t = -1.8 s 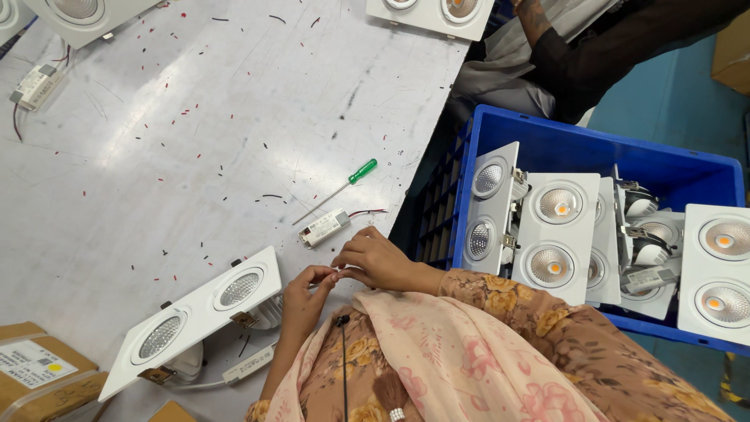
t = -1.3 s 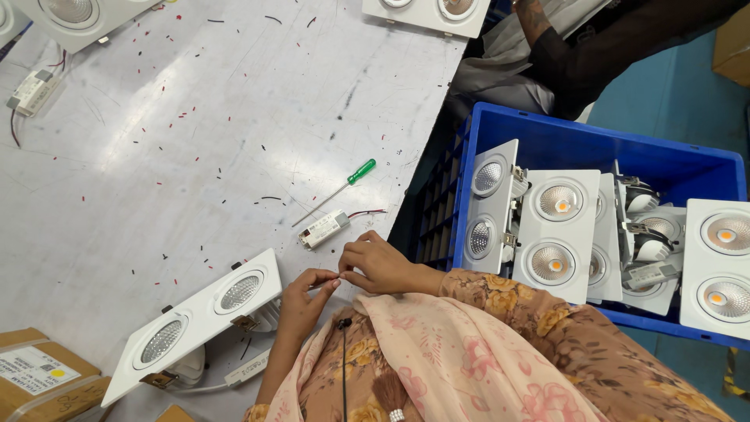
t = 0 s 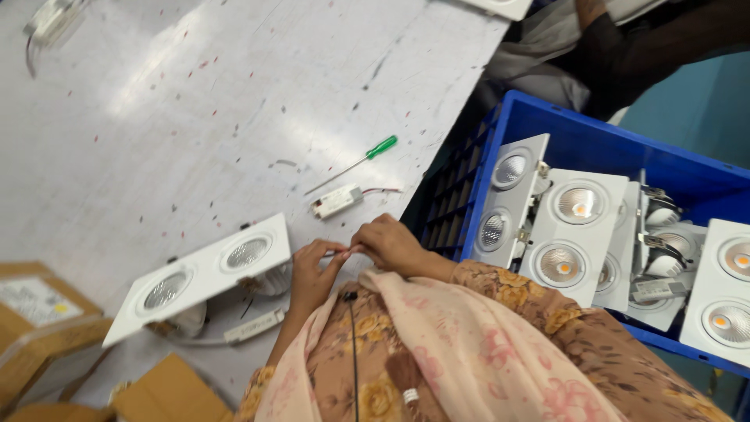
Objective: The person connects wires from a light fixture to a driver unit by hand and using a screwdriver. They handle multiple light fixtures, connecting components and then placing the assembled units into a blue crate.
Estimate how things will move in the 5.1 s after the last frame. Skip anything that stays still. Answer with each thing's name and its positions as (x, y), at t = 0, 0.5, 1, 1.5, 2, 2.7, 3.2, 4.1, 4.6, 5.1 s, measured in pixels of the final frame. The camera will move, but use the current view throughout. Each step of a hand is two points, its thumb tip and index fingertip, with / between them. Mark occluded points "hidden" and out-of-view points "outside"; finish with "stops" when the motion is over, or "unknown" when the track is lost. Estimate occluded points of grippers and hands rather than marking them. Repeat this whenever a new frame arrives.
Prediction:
green-handled screwdriver: (356, 163) (356, 163) (356, 163) (356, 163) (357, 150) (362, 179) (348, 198) (325, 218) stops
white driver unit with red and black leads: (336, 202) (336, 202) (331, 206) (352, 223) stops
white fixture cable with red and black wire ends: (348, 250) (343, 239) (329, 225) (330, 229) (329, 229) (329, 225) (327, 225) (329, 222) hidden hidden
left hand: (348, 254)/(343, 252) (343, 242)/(339, 240) (329, 229)/(327, 224) (330, 231)/(325, 229) (328, 232)/(325, 228) stops
right hand: (354, 251)/(357, 246) (370, 229)/(370, 235) (354, 211)/(334, 196) (373, 228)/(355, 216) (393, 145)/(387, 131) (384, 161)/(382, 149) (372, 185)/(374, 170) (350, 203)/(346, 189) stops

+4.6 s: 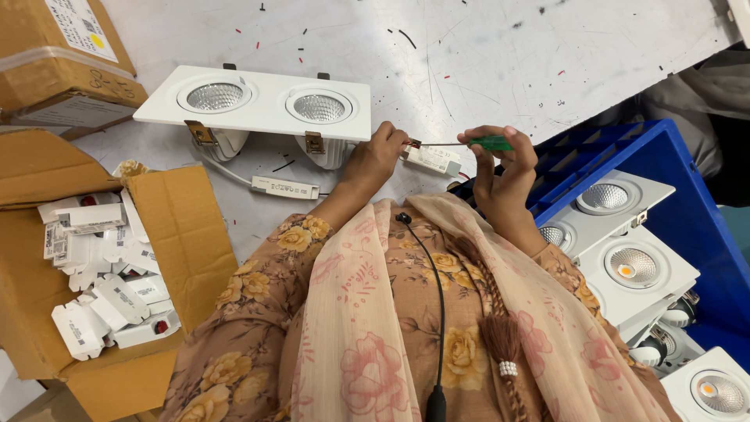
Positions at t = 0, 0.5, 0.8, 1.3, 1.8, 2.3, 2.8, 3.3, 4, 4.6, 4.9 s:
right hand: (477, 143)/(504, 128) (473, 144)/(501, 131) (472, 143)/(501, 130) (472, 143)/(497, 131) (470, 147)/(490, 140) (470, 146)/(491, 138) (474, 145)/(503, 133) (476, 147)/(506, 133) (469, 148)/(495, 131) stops

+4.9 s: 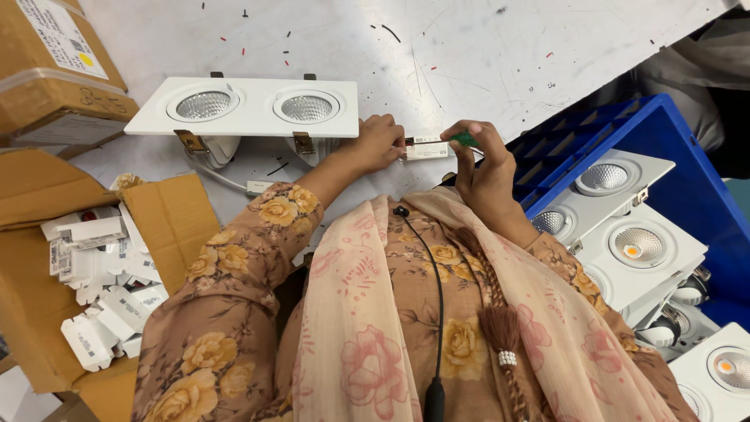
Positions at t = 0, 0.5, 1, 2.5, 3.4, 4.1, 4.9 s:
green-handled screwdriver: (448, 140) (444, 142) (445, 144) (448, 146) (447, 150) (446, 154) (445, 158)
left hand: (400, 153)/(398, 149) (401, 149)/(395, 143) (404, 141)/(396, 138) (390, 147)/(403, 142) (404, 146)/(403, 125) (404, 149)/(402, 131) (403, 144)/(408, 133)
right hand: (455, 139)/(475, 123) (452, 139)/(470, 126) (452, 142)/(469, 131) (454, 145)/(472, 138) (454, 150)/(470, 144) (454, 154)/(468, 152) (452, 158)/(465, 156)

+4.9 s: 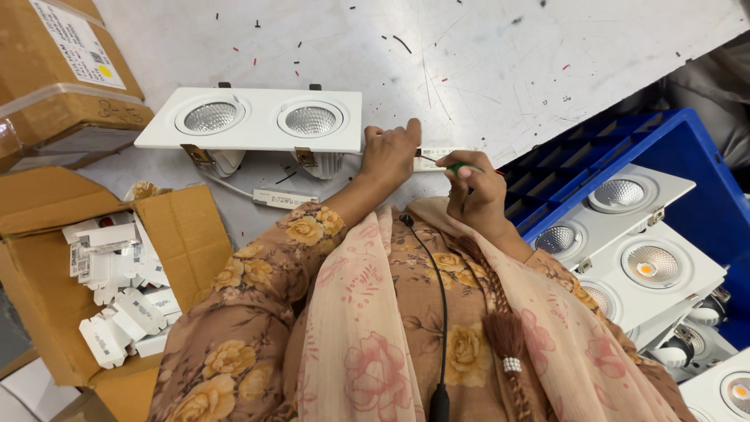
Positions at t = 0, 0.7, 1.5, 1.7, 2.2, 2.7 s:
green-handled screwdriver: (448, 165) (506, 122) (462, 87) stops
white driver unit with red and black leads: (435, 159) (438, 155) (429, 158) (434, 155) (439, 125) (439, 125)
white fixture cable with red and black wire ends: hidden (405, 149) (367, 150) (375, 148) (379, 130) (379, 130)
left hand: (406, 149)/(412, 138) (406, 160)/(402, 144) (402, 189)/(406, 169) stops
right hand: (456, 164)/(468, 163) (537, 131)/(554, 133) (436, 185)/(447, 151) (437, 172)/(446, 143) (439, 174)/(449, 147) (419, 175)/(421, 157)

